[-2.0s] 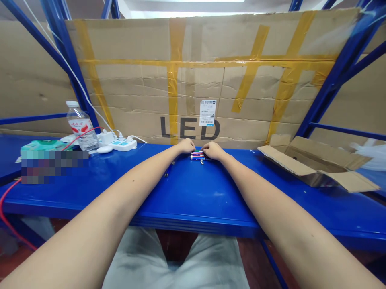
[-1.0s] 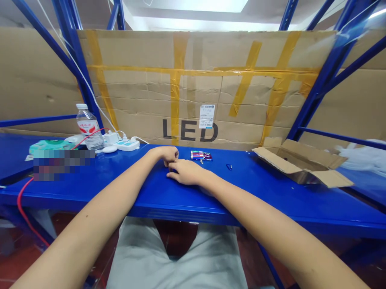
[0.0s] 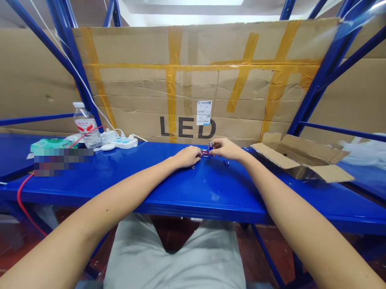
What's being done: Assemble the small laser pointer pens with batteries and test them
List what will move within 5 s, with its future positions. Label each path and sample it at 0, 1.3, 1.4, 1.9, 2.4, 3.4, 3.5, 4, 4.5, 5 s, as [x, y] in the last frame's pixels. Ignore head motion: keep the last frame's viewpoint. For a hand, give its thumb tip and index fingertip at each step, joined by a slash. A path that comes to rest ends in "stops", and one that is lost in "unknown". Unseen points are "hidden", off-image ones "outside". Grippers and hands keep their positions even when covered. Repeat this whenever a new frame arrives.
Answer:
blue laser pointer pen: [210, 147] [201, 157] stops
silver button battery: hidden [193, 164] [193, 164] [193, 164] [194, 163] [198, 154] [199, 153] hidden hidden hidden
left hand: [199, 158]/[200, 161] [189, 161]/[191, 163] [193, 156]/[195, 157] [197, 153]/[201, 155] [193, 163]/[193, 164] [199, 155]/[202, 155] [197, 155]/[200, 155] [193, 163]/[195, 166] [199, 153]/[203, 154] [192, 166]/[193, 167]
right hand: [211, 153]/[211, 151] [202, 163]/[198, 160] [202, 163]/[198, 161] [202, 162]/[199, 160] [205, 163]/[200, 162] stops

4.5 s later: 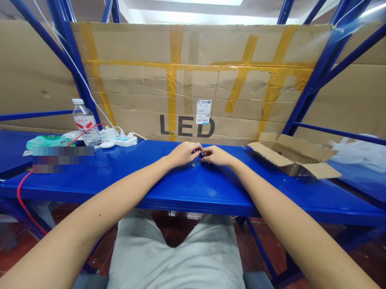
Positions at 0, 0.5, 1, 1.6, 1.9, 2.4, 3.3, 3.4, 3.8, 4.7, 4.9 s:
left hand: [199, 151]/[203, 152] [193, 164]/[194, 164] [196, 149]/[197, 150] [196, 150]/[196, 150] [195, 151]/[196, 152] [198, 151]/[198, 152] stops
right hand: [203, 160]/[202, 159] [204, 160]/[203, 159] [203, 158]/[202, 159] [202, 153]/[195, 153] [201, 154]/[201, 151] [201, 149]/[199, 155] [200, 151]/[201, 150] [201, 152]/[202, 150] [202, 149]/[204, 156] stops

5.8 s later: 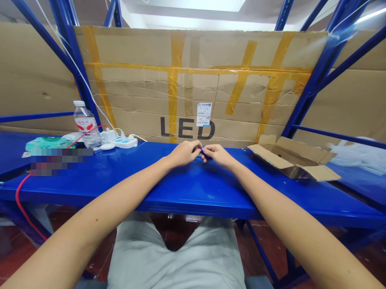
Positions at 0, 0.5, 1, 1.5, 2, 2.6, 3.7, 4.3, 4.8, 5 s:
blue laser pointer pen: [202, 153] [203, 154] [198, 145] [197, 151] stops
blue pen end cap with keychain: hidden hidden [225, 162] [207, 155] [202, 153] hidden [201, 152] [203, 149] hidden hidden
left hand: [200, 151]/[203, 150] [204, 164]/[207, 147] [203, 156]/[200, 138] [198, 150]/[199, 145] [201, 150]/[195, 154] [198, 152]/[191, 153] [198, 150]/[201, 146] [197, 147]/[197, 144] [199, 145]/[198, 148] [201, 146]/[200, 149]
right hand: [200, 150]/[203, 156] [201, 147]/[203, 150] [222, 159]/[228, 160] [206, 158]/[209, 158] [200, 156]/[201, 157] [200, 155]/[194, 153] [203, 149]/[199, 147] [205, 150]/[201, 148] [200, 153]/[198, 157] [199, 153]/[199, 156]

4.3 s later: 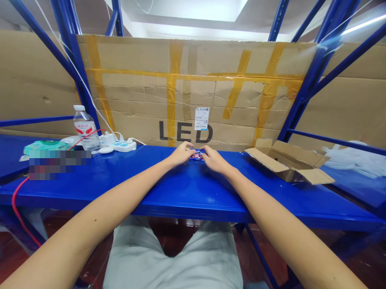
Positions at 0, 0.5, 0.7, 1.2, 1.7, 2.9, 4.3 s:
left hand: [195, 151]/[195, 147] [197, 148]/[196, 151] [199, 150]/[198, 152] [178, 132]/[192, 142] stops
right hand: [203, 153]/[199, 151] [197, 157]/[196, 161] [196, 156]/[197, 160] [198, 152]/[204, 157] [198, 154]/[203, 157] [199, 154]/[201, 158] [204, 153]/[207, 159]

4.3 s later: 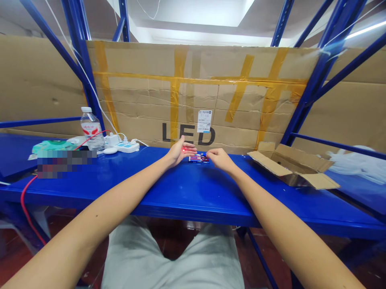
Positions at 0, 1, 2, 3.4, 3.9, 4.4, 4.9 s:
blue laser pointer pen: [204, 154] [204, 154] [203, 155] [201, 153] [201, 153] [197, 150] [196, 151]
left hand: [183, 135]/[195, 145] [184, 135]/[196, 146] [184, 135]/[196, 145] [196, 155]/[197, 156] [195, 153]/[196, 154] [192, 149]/[193, 150] [192, 152]/[192, 153]
right hand: [207, 155]/[209, 161] [207, 154]/[206, 159] [206, 155]/[205, 161] [205, 158]/[206, 155] [208, 155]/[205, 154] [205, 153]/[202, 151] [204, 153]/[201, 153]

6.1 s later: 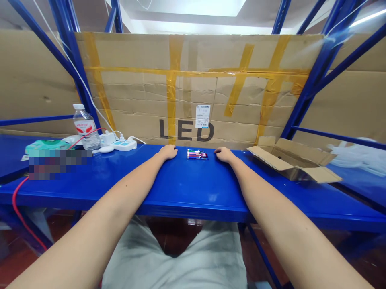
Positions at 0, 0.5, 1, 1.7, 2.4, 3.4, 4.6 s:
bunch of colored laser pens: [195, 156] [195, 156] [195, 156] [200, 155] [201, 158] stops
left hand: [178, 150]/[177, 149] [179, 151]/[177, 150] [178, 151]/[177, 151] [197, 155]/[198, 155] [202, 160]/[201, 160] [202, 157]/[201, 155] [194, 161]/[196, 162]
right hand: [219, 156]/[213, 154] [217, 157]/[213, 155] [216, 157]/[212, 155] [204, 154]/[205, 157] [204, 163]/[204, 161] [203, 159]/[206, 158] [205, 159]/[207, 160]

